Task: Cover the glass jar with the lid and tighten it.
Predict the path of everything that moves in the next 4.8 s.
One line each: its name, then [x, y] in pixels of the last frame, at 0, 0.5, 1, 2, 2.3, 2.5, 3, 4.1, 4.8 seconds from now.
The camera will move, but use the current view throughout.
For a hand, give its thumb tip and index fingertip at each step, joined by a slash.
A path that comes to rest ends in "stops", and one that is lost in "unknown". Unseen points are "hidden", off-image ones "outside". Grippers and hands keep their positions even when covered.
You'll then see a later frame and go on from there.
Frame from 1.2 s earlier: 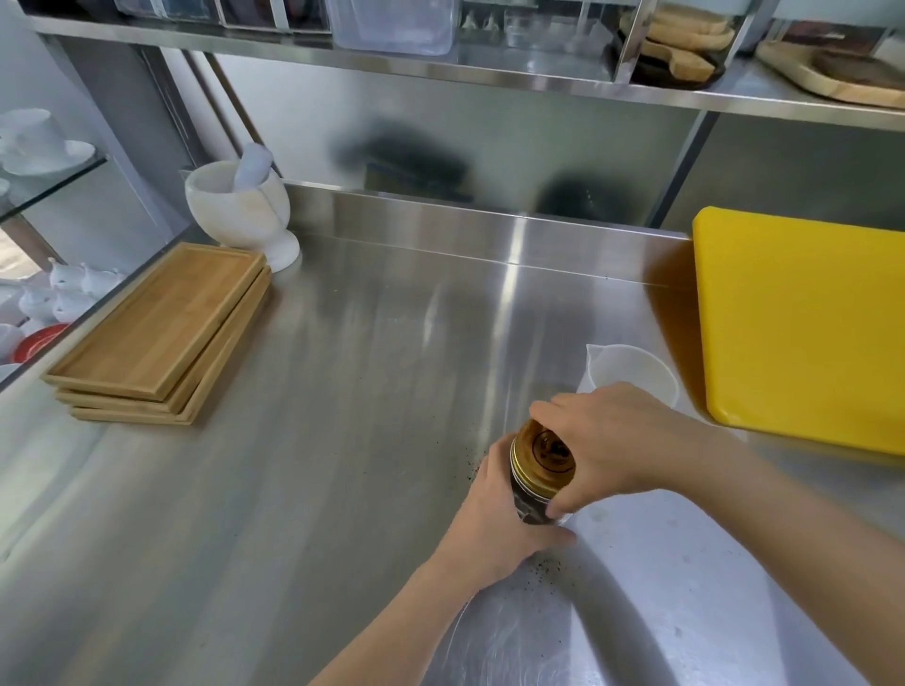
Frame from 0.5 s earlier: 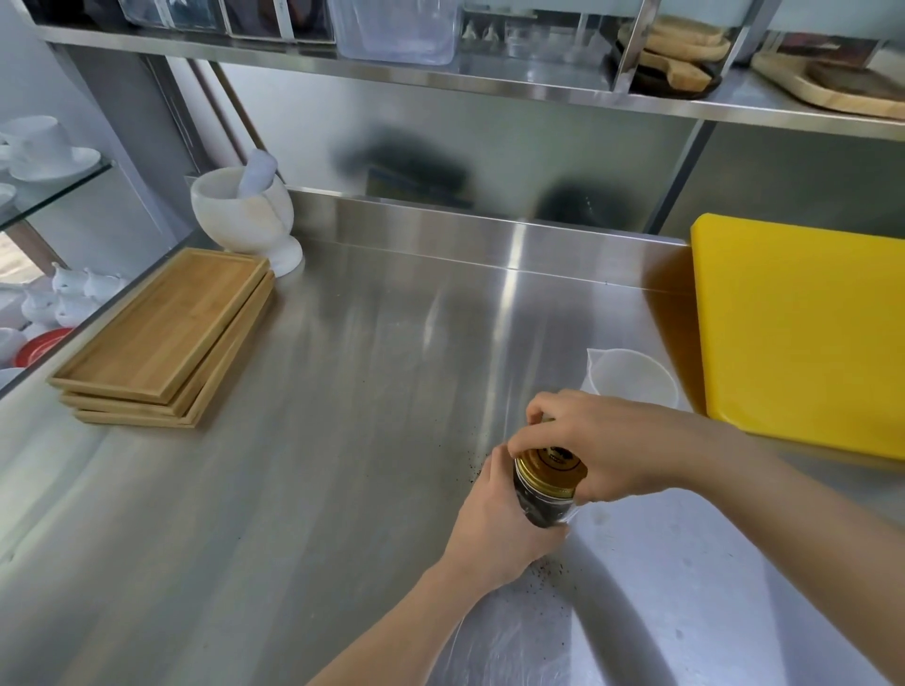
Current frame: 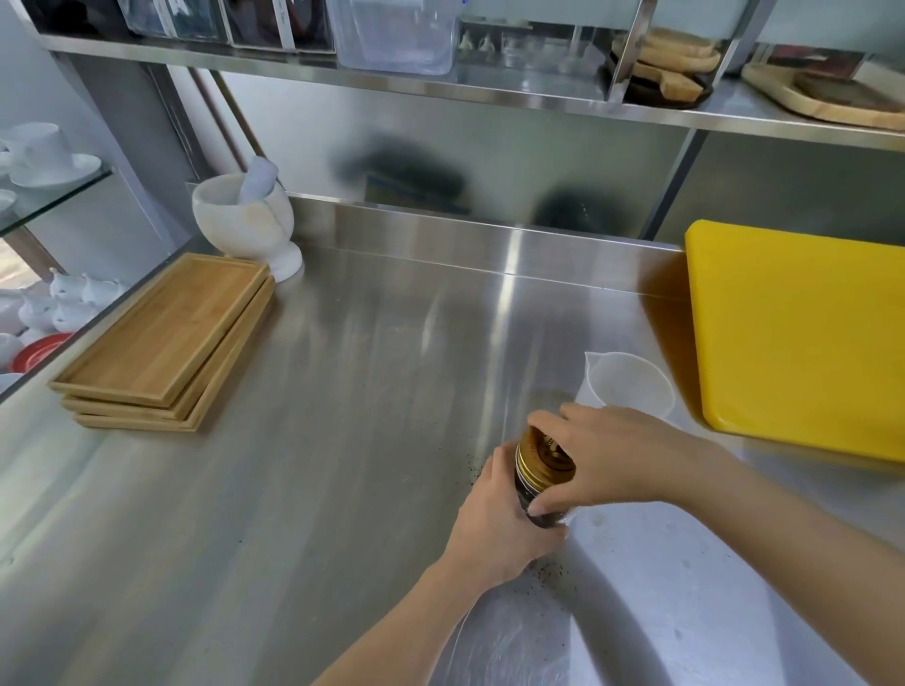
right hand: [520, 503]/[510, 423] [557, 501]/[497, 431] [521, 501]/[524, 425] [507, 486]/[516, 420] [547, 502]/[503, 426] [551, 495]/[495, 430] [554, 495]/[492, 434] [519, 478]/[523, 418] [528, 477]/[501, 414]

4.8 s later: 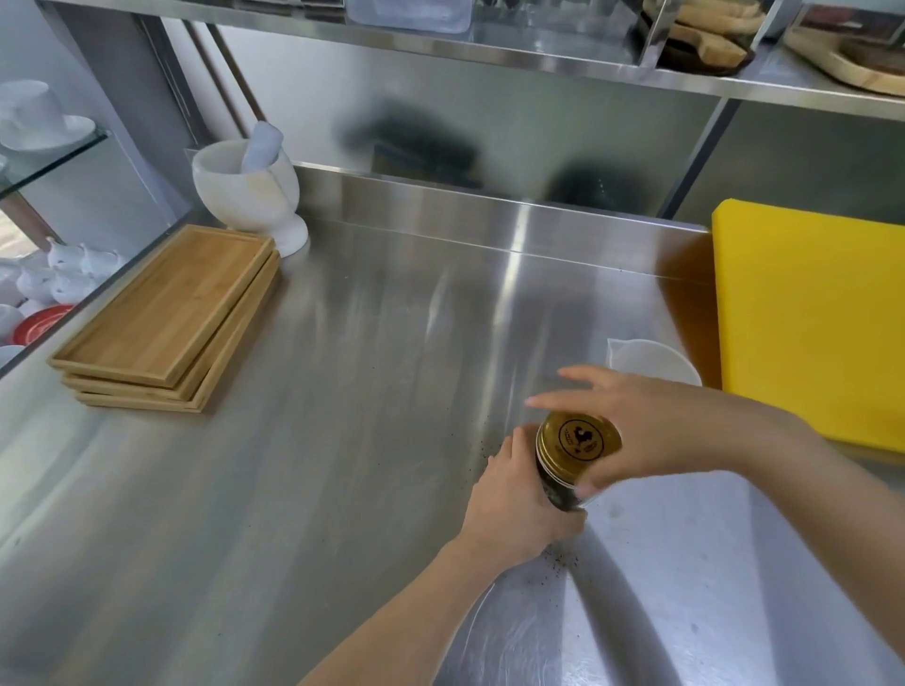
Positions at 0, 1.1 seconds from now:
right hand: [551, 471]/[521, 404] [531, 456]/[549, 422]

